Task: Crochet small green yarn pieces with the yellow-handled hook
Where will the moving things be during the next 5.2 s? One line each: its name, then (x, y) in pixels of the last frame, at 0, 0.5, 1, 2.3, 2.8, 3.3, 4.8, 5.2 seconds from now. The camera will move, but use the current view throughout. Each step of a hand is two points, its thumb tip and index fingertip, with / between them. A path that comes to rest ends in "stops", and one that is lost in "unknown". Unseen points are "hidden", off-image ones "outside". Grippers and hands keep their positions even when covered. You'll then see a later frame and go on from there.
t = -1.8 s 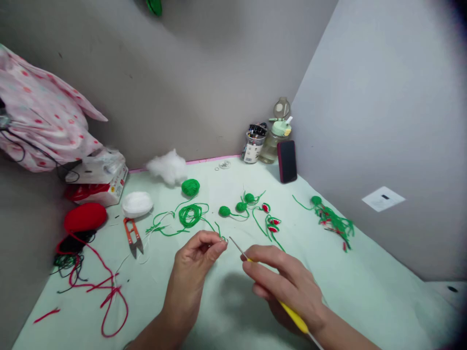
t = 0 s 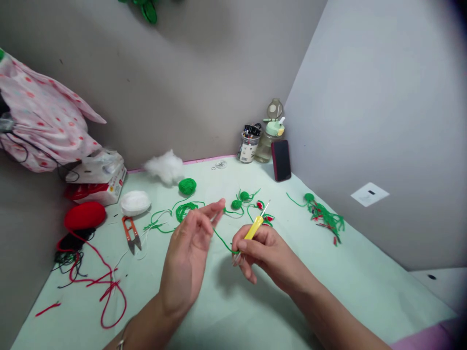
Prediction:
yellow-handled crochet hook: (252, 230) (263, 227) (258, 286) (285, 287) (283, 252) (281, 224) (278, 232) (273, 220)
small green crochet piece: (234, 253) (212, 230) (233, 246) (245, 252) (237, 248) (231, 242) stops
left hand: (193, 210)/(215, 239) (214, 215)/(212, 214) (238, 235)/(232, 213) (246, 251)/(237, 218) (238, 238)/(234, 216) (230, 231)/(226, 219) (238, 243)/(234, 222) (232, 236)/(237, 225)
right hand: (234, 241)/(234, 251) (243, 234)/(234, 234) (245, 252)/(228, 238) (251, 250)/(241, 243) (249, 246)/(242, 240) (264, 227)/(254, 234) (251, 234)/(241, 236) (260, 222)/(248, 233)

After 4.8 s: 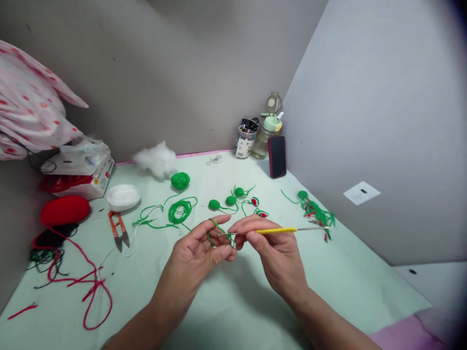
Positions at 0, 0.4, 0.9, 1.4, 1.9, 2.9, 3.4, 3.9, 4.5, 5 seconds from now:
yellow-handled crochet hook: (276, 230) (271, 218) (264, 300) (279, 232) (284, 227) (260, 296) (253, 297) (279, 221) (273, 221) (288, 243)
left hand: (233, 241)/(229, 219) (227, 234)/(231, 222) (232, 238)/(232, 222) (227, 237)/(221, 220) (223, 233)/(225, 218) (227, 236)/(229, 222) (231, 237)/(228, 218) (222, 232)/(226, 224) (227, 238)/(230, 223) (227, 236)/(226, 224)
right hand: (247, 232)/(237, 234) (257, 220)/(244, 232) (231, 258)/(220, 249) (250, 235)/(238, 241) (260, 223)/(250, 226) (235, 256)/(219, 255) (229, 258)/(216, 254) (259, 222)/(249, 228) (256, 227)/(243, 236) (254, 238)/(241, 238)

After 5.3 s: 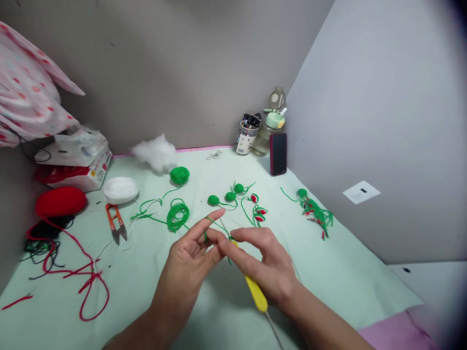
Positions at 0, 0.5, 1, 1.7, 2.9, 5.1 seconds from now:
yellow-handled crochet hook: (254, 289) (276, 217) (285, 273) (276, 234) (271, 243) (281, 222)
small green crochet piece: (230, 241) (225, 239) (228, 241) (228, 240) (228, 241) (251, 250)
left hand: (231, 238)/(224, 213) (222, 232)/(223, 218) (227, 230)/(225, 214) (228, 233)/(225, 215) (232, 239)/(232, 224) unknown
right hand: (231, 248)/(217, 242) (258, 223)/(247, 229) (243, 249)/(227, 245) (247, 233)/(236, 235) (237, 237)/(226, 237) (268, 229)/(243, 239)

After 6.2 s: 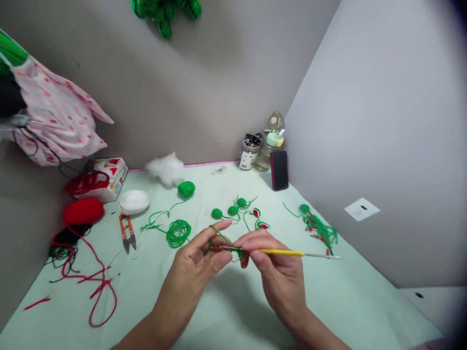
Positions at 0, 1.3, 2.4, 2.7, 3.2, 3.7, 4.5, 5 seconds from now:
yellow-handled crochet hook: (280, 253) (247, 304) (269, 236) (248, 301) (277, 263) (269, 234) (250, 299) (269, 247)
small green crochet piece: (239, 254) (228, 255) (229, 255) (228, 254) (229, 248) (231, 256) (230, 252) (233, 254)
loose coil of green yarn: (178, 233) (178, 233) (178, 233) (178, 233) (178, 233) (178, 233) (178, 233) (181, 242)
left hand: (232, 245)/(230, 222) (229, 245)/(228, 229) (229, 243)/(229, 228) (229, 246)/(229, 230) (229, 245)/(230, 230) (230, 247)/(231, 232) (232, 251)/(228, 228) (232, 250)/(232, 233)
right hand: (254, 250)/(242, 250) (234, 268)/(222, 257) (255, 241)/(242, 244) (236, 267)/(219, 259) (249, 252)/(237, 246) (254, 241)/(241, 246) (236, 261)/(219, 257) (246, 245)/(236, 247)

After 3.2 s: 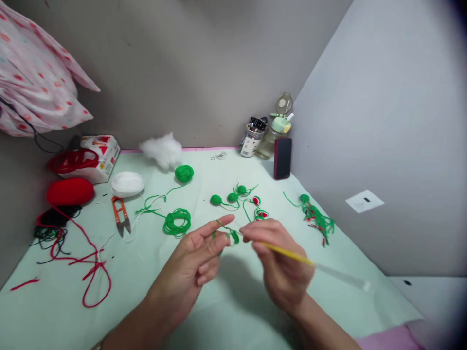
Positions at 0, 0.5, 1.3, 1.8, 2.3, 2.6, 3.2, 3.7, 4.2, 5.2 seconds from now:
yellow-handled crochet hook: (288, 254) (281, 224) (256, 290) (280, 237) (272, 286) (253, 288) (282, 222) (283, 219) (283, 225) outside
small green crochet piece: (233, 236) (236, 244) (234, 240) (238, 242) (231, 239) (232, 239) (228, 238) (226, 240) (232, 246) outside
loose coil of green yarn: (177, 223) (177, 223) (177, 223) (181, 228) (183, 232) (184, 231) (184, 231) (185, 232) (187, 233) outside
left hand: (235, 233)/(234, 217) (235, 235)/(235, 220) (237, 239)/(232, 215) (238, 239)/(236, 220) (235, 233)/(233, 220) (236, 238)/(228, 213) (228, 230)/(229, 217) (227, 234)/(232, 218) (231, 235)/(233, 221) outside/(256, 276)
right hand: (255, 241)/(244, 234) (263, 230)/(248, 234) (240, 249)/(224, 245) (253, 234)/(242, 236) (244, 249)/(229, 246) (238, 246)/(228, 240) (265, 221)/(254, 225) (267, 221)/(257, 227) (263, 231)/(249, 235) (295, 344)/outside

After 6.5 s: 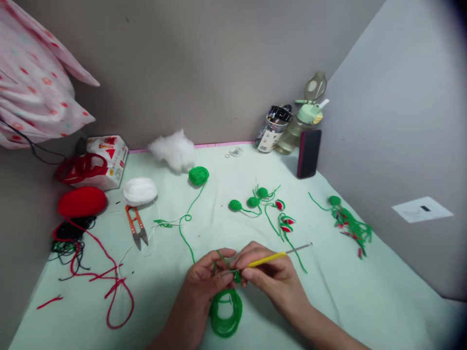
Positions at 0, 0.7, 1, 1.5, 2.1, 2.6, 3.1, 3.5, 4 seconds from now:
yellow-handled crochet hook: (266, 260) (306, 280) outside outside (310, 278) (344, 284) (328, 290) (325, 285) (325, 288)
small green crochet piece: (236, 276) (251, 304) outside outside (252, 280) (244, 280) (251, 285) (253, 288) (256, 289)
left hand: (237, 269)/(234, 256) (250, 296)/(248, 263) (259, 332)/(253, 282) outside/(258, 284) (254, 276)/(239, 229) (249, 271)/(242, 235) (257, 277)/(247, 233) (256, 279)/(247, 241) (258, 279)/(250, 240)
right hand: (243, 270)/(237, 269) (279, 284)/(263, 286) (302, 347)/outside outside (272, 269)/(257, 269) (299, 273)/(283, 274) (288, 278)/(273, 276) (289, 278)/(272, 280) (289, 279)/(274, 281)

